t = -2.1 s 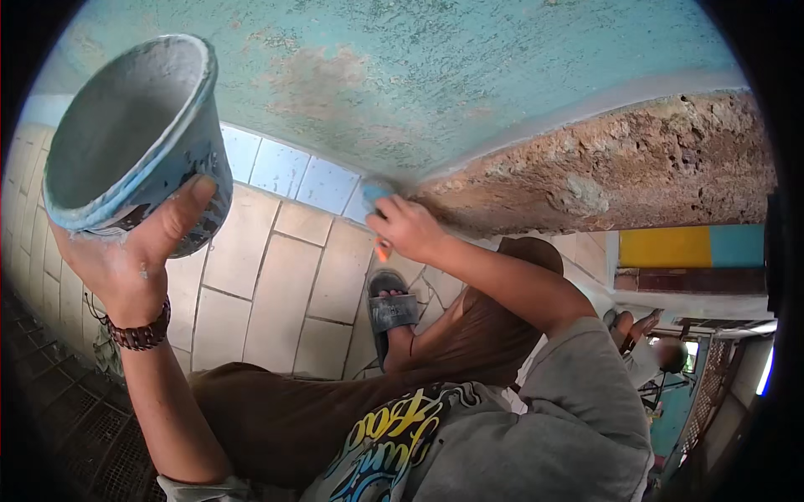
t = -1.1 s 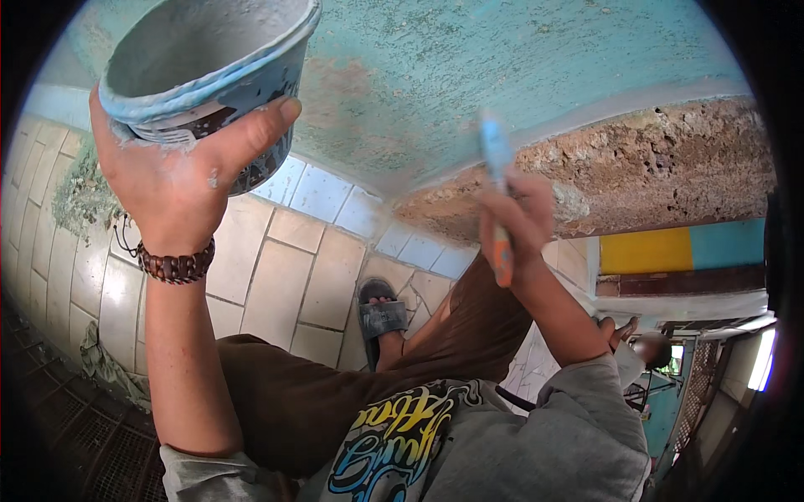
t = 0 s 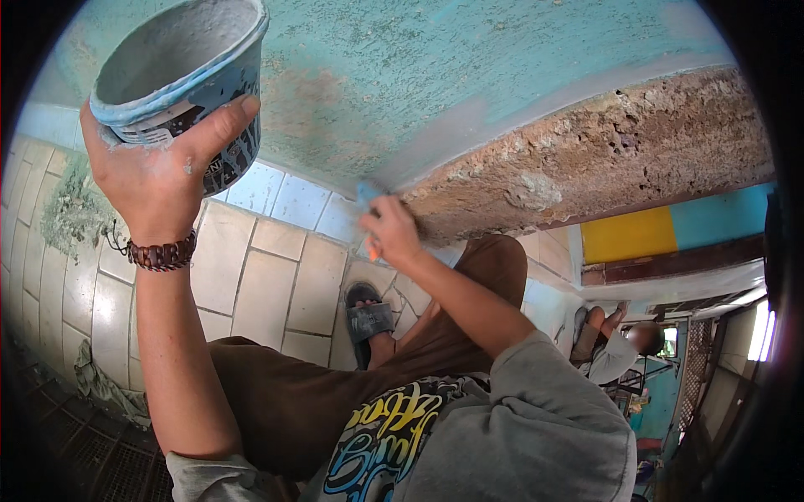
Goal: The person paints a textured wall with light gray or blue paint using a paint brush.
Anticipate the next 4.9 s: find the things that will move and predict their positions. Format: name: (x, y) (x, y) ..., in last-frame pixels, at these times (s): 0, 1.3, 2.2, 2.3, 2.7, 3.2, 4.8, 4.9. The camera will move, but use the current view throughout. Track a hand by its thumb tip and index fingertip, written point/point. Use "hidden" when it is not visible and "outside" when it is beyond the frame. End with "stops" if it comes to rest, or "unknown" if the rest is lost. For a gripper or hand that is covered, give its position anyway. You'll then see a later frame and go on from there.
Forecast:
small blue paint bucket: (180, 90) (188, 84) (205, 103) (188, 118) (145, 155) (138, 183) (141, 201) (144, 203)
blue paint brush with orange-tipped handle: (371, 216) (477, 156) (522, 129) (629, 93) (531, 134) (671, 72) (558, 118) (493, 161)
left hand: (245, 100)/(153, 59) (243, 96)/(152, 63) (254, 140)/(162, 81) (229, 152)/(142, 102) (189, 196)/(92, 146) (184, 227)/(81, 175) (204, 265)/(84, 186) (205, 266)/(80, 189)
right hand: (370, 235)/(367, 226) (455, 169)/(461, 155) (535, 160)/(529, 153) (630, 109)/(631, 101) (540, 158)/(534, 145) (669, 83)/(668, 77) (545, 126)/(546, 124) (488, 165)/(487, 167)

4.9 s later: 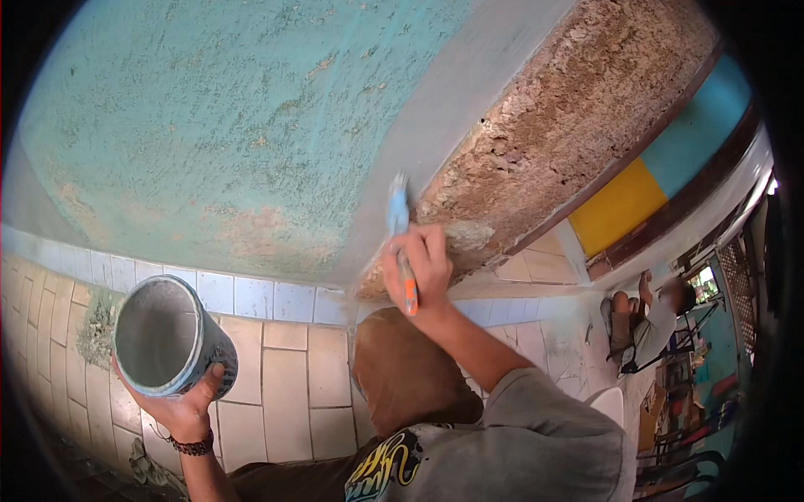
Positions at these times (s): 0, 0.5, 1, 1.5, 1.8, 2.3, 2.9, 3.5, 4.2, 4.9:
small blue paint bucket: (170, 339) (162, 354) (157, 362) (165, 347) (170, 362) (174, 367) (187, 373) (188, 362) (182, 356) (182, 357)
blue paint brush with orange-tipped handle: (402, 238) (407, 246) (394, 218) outside (325, 235) (215, 247) (180, 342) (182, 343) (176, 342) (196, 342)
left hand: (216, 371)/(124, 333) (203, 383)/(123, 349) (195, 388)/(120, 358) (196, 378)/(126, 348) (217, 390)/(132, 349) (227, 391)/(129, 361) (237, 391)/(136, 362) (225, 385)/(143, 350) (212, 380)/(143, 343) (215, 381)/(141, 345)
right hand: (401, 243)/(397, 246) (401, 250)/(404, 251) (386, 255)/(380, 232) outside (333, 244)/(325, 235) (221, 219)/(230, 180) (179, 361)/(171, 340) (184, 353)/(173, 338) (184, 342)/(171, 336) (204, 342)/(190, 335)

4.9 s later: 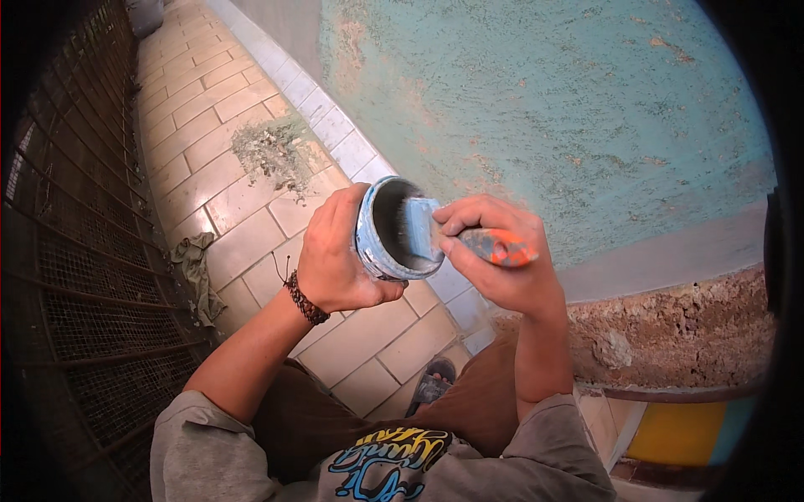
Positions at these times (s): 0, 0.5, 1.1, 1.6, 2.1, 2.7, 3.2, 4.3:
small blue paint bucket: (397, 230) (398, 227) (392, 217) (429, 241) (462, 241) (455, 220) (420, 218) (299, 236)
blue paint brush with orange-tipped handle: (450, 236) (444, 237) (511, 189) (620, 237) hidden hidden hidden (614, 253)
left hand: (393, 271)/(377, 186) (390, 268)/(374, 188) (387, 260)/(363, 178) (431, 291)/(420, 210) (460, 291)/(450, 203) (466, 274)/(444, 191) (417, 254)/(400, 188) (312, 262)/(277, 217)
right hand: (454, 242)/(454, 227) (446, 259)/(439, 242) (547, 190)/(541, 177) (639, 250)/(640, 219) unknown

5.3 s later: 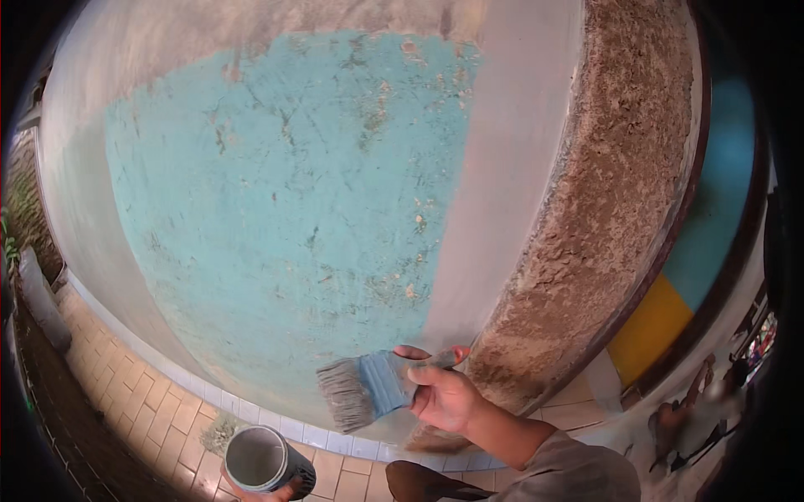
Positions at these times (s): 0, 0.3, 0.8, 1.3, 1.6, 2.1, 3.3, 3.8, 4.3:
small blue paint bucket: (266, 462) (264, 464) (258, 464) (264, 439) (240, 426) (227, 446) (241, 441) (238, 447) (232, 456)
blue paint brush with orange-tipped handle: (396, 379) (429, 361) (460, 253) (509, 123) (482, 103) (460, 133) (427, 86) (397, 162) (360, 114)
left hand: (305, 471)/(245, 441) (303, 487)/(226, 453) outside/(202, 451) (312, 491)/(214, 424) (289, 482)/(195, 400) (263, 498)/(188, 421) (285, 494)/(200, 421) (286, 501)/(200, 425) outside/(197, 433)
right hand: (414, 373)/(391, 352) (452, 347)/(426, 327) (497, 251)/(458, 222) (516, 156)/(494, 109) (485, 126)/(460, 104) (454, 160)/(434, 140) (428, 103)/(408, 83) (403, 180)/(392, 168) (363, 129)/(349, 118)

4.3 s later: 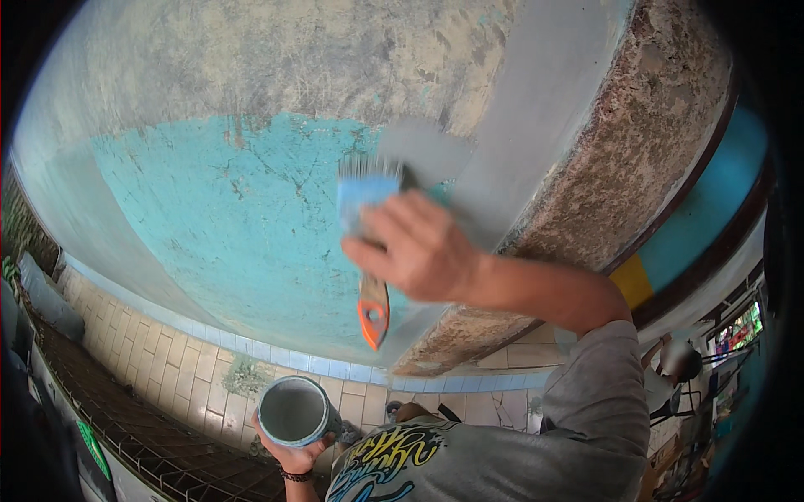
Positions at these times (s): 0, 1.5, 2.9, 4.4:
small blue paint bucket: (298, 413) (300, 421) (290, 434) (280, 444)
blue paint brush with orange-tipped handle: (369, 236) (433, 262) (306, 186) (243, 147)
left hand: (333, 439)/(269, 404) (333, 450)/(262, 407) (331, 458)/(263, 424) (318, 466)/(254, 436)
right hand: (372, 250)/(362, 241) (433, 279)/(428, 272) (306, 216)/(310, 215) (241, 160)/(233, 156)

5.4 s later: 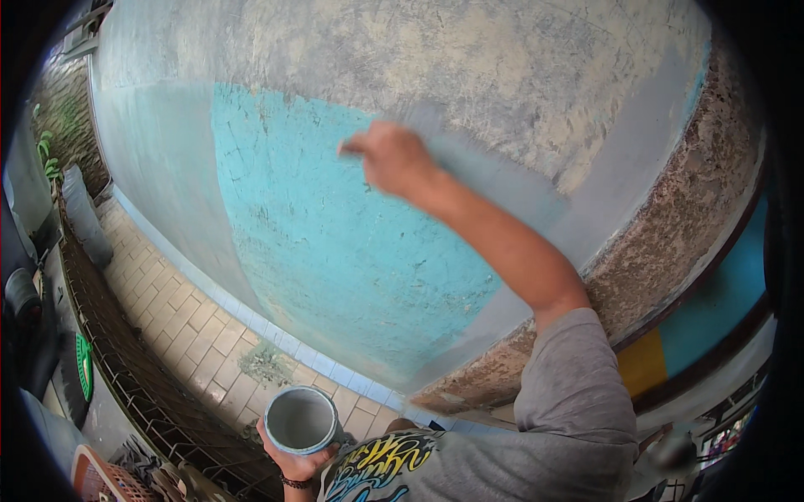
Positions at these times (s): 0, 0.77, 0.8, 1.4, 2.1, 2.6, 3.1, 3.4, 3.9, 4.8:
small blue paint bucket: (301, 422) (296, 434) (297, 435) (288, 439) (291, 437) (343, 413) (417, 435) (436, 457) (446, 476) (392, 451)
blue paint brush with orange-tipped handle: (358, 148) (347, 176) (343, 191) (307, 190) (374, 272) (490, 330) (509, 421) (470, 448) (474, 464) (413, 443)
left hand: (338, 450)/(277, 411) (336, 456)/(269, 421) (336, 456)/(268, 422) (328, 459)/(262, 429) (328, 457)/(261, 425) (293, 410)/(339, 394) (443, 457)/(381, 422) (458, 471)/(403, 451) (467, 482)/(415, 478) (412, 464)/(358, 444)
right hand: (366, 156)/(358, 159) (334, 184)/(331, 180) (331, 205)/(327, 201) (315, 188)/(312, 189) (374, 280)/(371, 270) (504, 325)/(502, 312) (504, 433)/(500, 422) (471, 461)/(464, 451) (474, 479)/(464, 475) (416, 449)/(407, 447)

